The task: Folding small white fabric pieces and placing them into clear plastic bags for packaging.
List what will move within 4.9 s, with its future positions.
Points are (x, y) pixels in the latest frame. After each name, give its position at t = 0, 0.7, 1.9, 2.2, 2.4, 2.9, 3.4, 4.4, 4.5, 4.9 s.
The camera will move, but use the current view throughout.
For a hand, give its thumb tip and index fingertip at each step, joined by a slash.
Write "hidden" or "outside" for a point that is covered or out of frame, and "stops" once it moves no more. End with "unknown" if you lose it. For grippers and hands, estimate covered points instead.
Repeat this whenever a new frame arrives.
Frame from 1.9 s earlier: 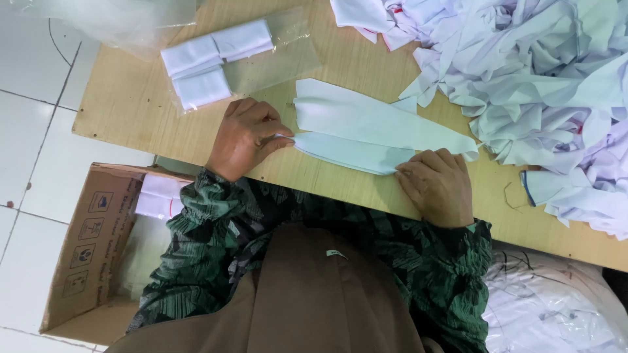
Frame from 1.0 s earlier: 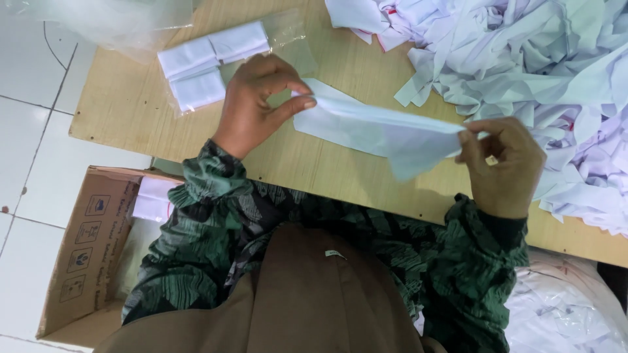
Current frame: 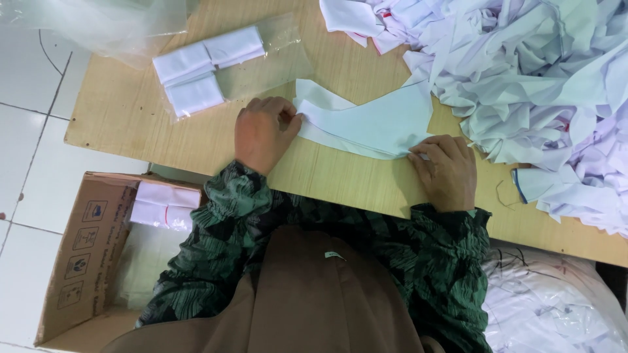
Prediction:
long white fabric piece: (348, 142) (354, 142) (352, 144) (352, 150) (351, 153) (354, 155) (346, 146) (346, 146) (346, 146) (355, 147)
flared white fabric piece: (378, 123) (379, 133) (376, 128) (374, 137) (371, 136) (372, 138) (367, 127) (350, 133) (351, 133) (344, 137)
left hand: (301, 117)/(291, 119) (301, 119)/(280, 103) (298, 122)/(299, 95) (289, 120)/(292, 90) (283, 128)/(286, 98) (282, 130)/(286, 96) (380, 195)/(388, 150) (385, 198)/(393, 145) (391, 200)/(399, 143) (392, 201)/(395, 150)
right hand: (410, 151)/(416, 150) (427, 137)/(437, 134) (416, 140)/(430, 139) (417, 159)/(425, 144) (422, 174)/(433, 158) (446, 143)/(454, 134) (406, 106)/(418, 103) (402, 146)/(397, 144) (402, 147)/(399, 141) (420, 156)/(418, 148)

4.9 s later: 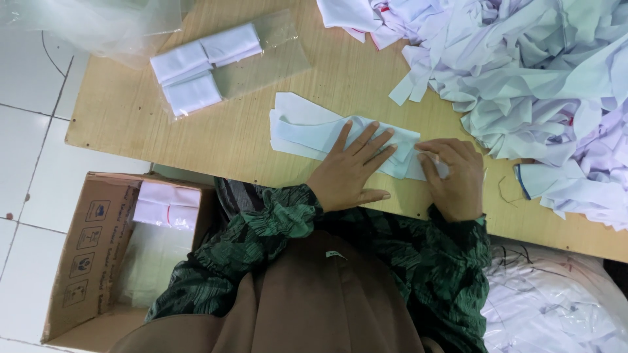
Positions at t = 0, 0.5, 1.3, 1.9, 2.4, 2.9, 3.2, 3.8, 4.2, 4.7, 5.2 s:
long white fabric piece: (353, 145) (356, 147) (342, 140) (346, 139) (342, 137) (346, 141) (345, 141) (384, 145) (393, 147) stops
flared white fabric piece: (348, 135) (348, 135) (348, 135) (332, 131) (325, 135) (323, 140) (318, 139) hidden hidden hidden hidden
left hand: (391, 199)/(394, 148) (388, 196)/(394, 149) (389, 195)/(382, 156) (369, 157)/(367, 139) (385, 191)/(389, 145) (303, 129)/(282, 99) (287, 125)/(276, 121) (379, 133)/(382, 119) (378, 128)/(390, 117) (372, 155)/(376, 149) (375, 163)/(391, 152)
right hand: (420, 153)/(418, 145) (452, 181)/(460, 180) (415, 159)/(418, 154) (404, 160)/(403, 154) (400, 161)/(400, 142) (395, 164)/(380, 148) (397, 165)/(381, 149) (397, 167)/(385, 155) (397, 169)/(391, 165) (401, 172)/(395, 164) (420, 152)/(430, 149)

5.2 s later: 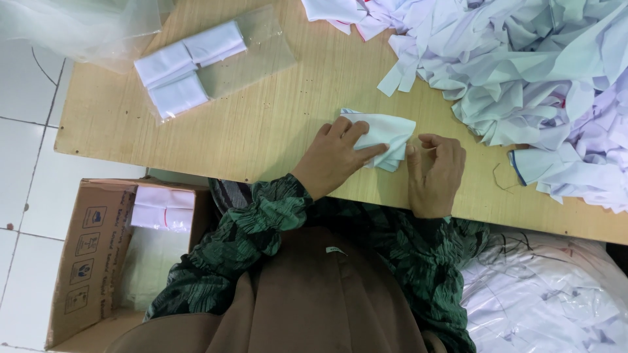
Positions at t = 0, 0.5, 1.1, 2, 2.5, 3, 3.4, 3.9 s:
long white fabric piece: (381, 137) (377, 142) (372, 142) (374, 147) (373, 144) (364, 157) (364, 155) (358, 155)
left hand: (367, 156)/(383, 144) (351, 139)/(367, 119) (351, 140)/(359, 112) (352, 133)/(358, 124) (342, 137)/(343, 141) (326, 167)/(333, 166) (357, 196)/(352, 165) (366, 185)/(356, 174)
right hand: (410, 143)/(421, 139) (392, 143)/(408, 139) (392, 145)/(403, 137) (389, 146)/(393, 136) (391, 142)/(385, 149) (395, 173)/(384, 164) (388, 175)/(381, 172) (374, 177)/(370, 172)

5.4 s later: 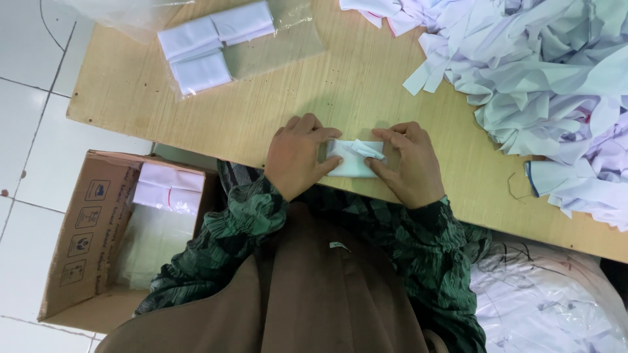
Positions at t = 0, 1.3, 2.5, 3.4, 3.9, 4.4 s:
long white fabric piece: (354, 158) (356, 169) (326, 130) (287, 47) (332, 66) (403, 89)
clear plastic bag of folded fabric: (238, 43) (238, 43) (238, 43) (291, 75) (316, 75) (338, 85)
left hand: (337, 157)/(336, 138) (340, 187)/(343, 169) (314, 137)/(310, 123) (290, 96)/(293, 59) (305, 101)/(318, 63) (369, 143)/(369, 122)
right hand: (370, 157)/(376, 133) (366, 183)/(364, 169) (341, 132)/(338, 120) (298, 52)/(298, 44) (343, 72)/(344, 65) (408, 104)/(418, 96)

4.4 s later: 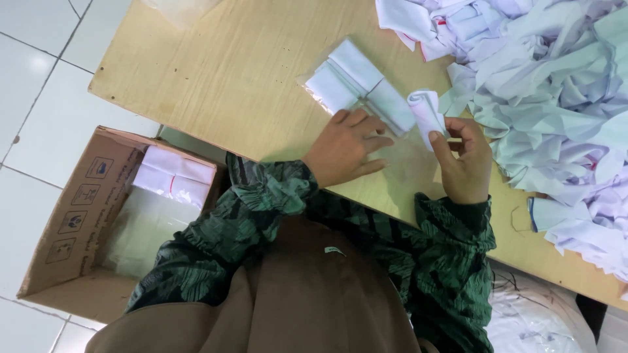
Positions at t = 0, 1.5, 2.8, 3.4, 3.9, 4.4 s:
long white fabric piece: (428, 118) (422, 176) (373, 142) stops
left hand: (387, 163)/(390, 143) (420, 168)/(418, 165) (359, 111)/(379, 95) (367, 128)/(383, 99) (371, 133)/(388, 103) (373, 138)/(391, 108)
right hand: (432, 132)/(442, 126) (406, 169)/(413, 173) (374, 162)/(382, 146) (385, 157)/(393, 139) (377, 146)/(379, 149) (389, 159)/(395, 139)

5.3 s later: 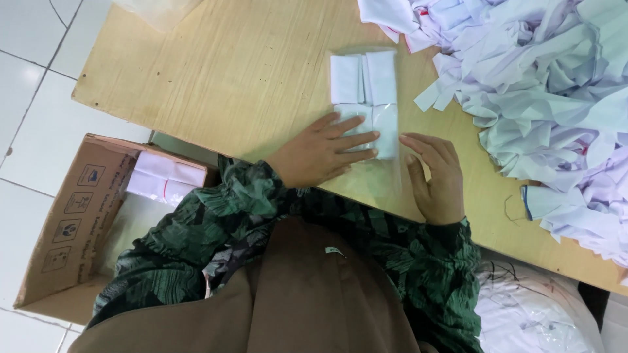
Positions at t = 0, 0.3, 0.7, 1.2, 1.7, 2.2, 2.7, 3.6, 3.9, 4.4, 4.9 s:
long white fabric piece: (351, 130) (351, 129) (346, 132) (349, 130) (350, 132) (349, 131) (349, 129) (349, 124) (346, 125) (346, 123) (346, 118)
clear plastic bag of folded fabric: (364, 116) (368, 117) (366, 119) (368, 118) (367, 118) (365, 116) (365, 116) (365, 112) (363, 112) (365, 102) (364, 97)
left hand: (349, 167)/(374, 151) (343, 200)/(362, 166) (336, 195)/(350, 176) (334, 194)/(347, 176) (330, 196)/(336, 175) (334, 156)/(336, 157) (331, 167)/(330, 165) (335, 159)/(336, 158) (333, 162)/(331, 162) (337, 132)/(334, 134) (332, 121)/(330, 109)
right hand: (408, 154)/(403, 134) (385, 128)/(379, 101) (340, 126)/(335, 94) (367, 137)/(368, 126) (364, 211)/(373, 173) (372, 177)/(374, 159) (385, 174)/(378, 169) (384, 165)/(375, 160) (382, 171)/(364, 160) (383, 145)/(387, 150) (387, 135)/(400, 125)

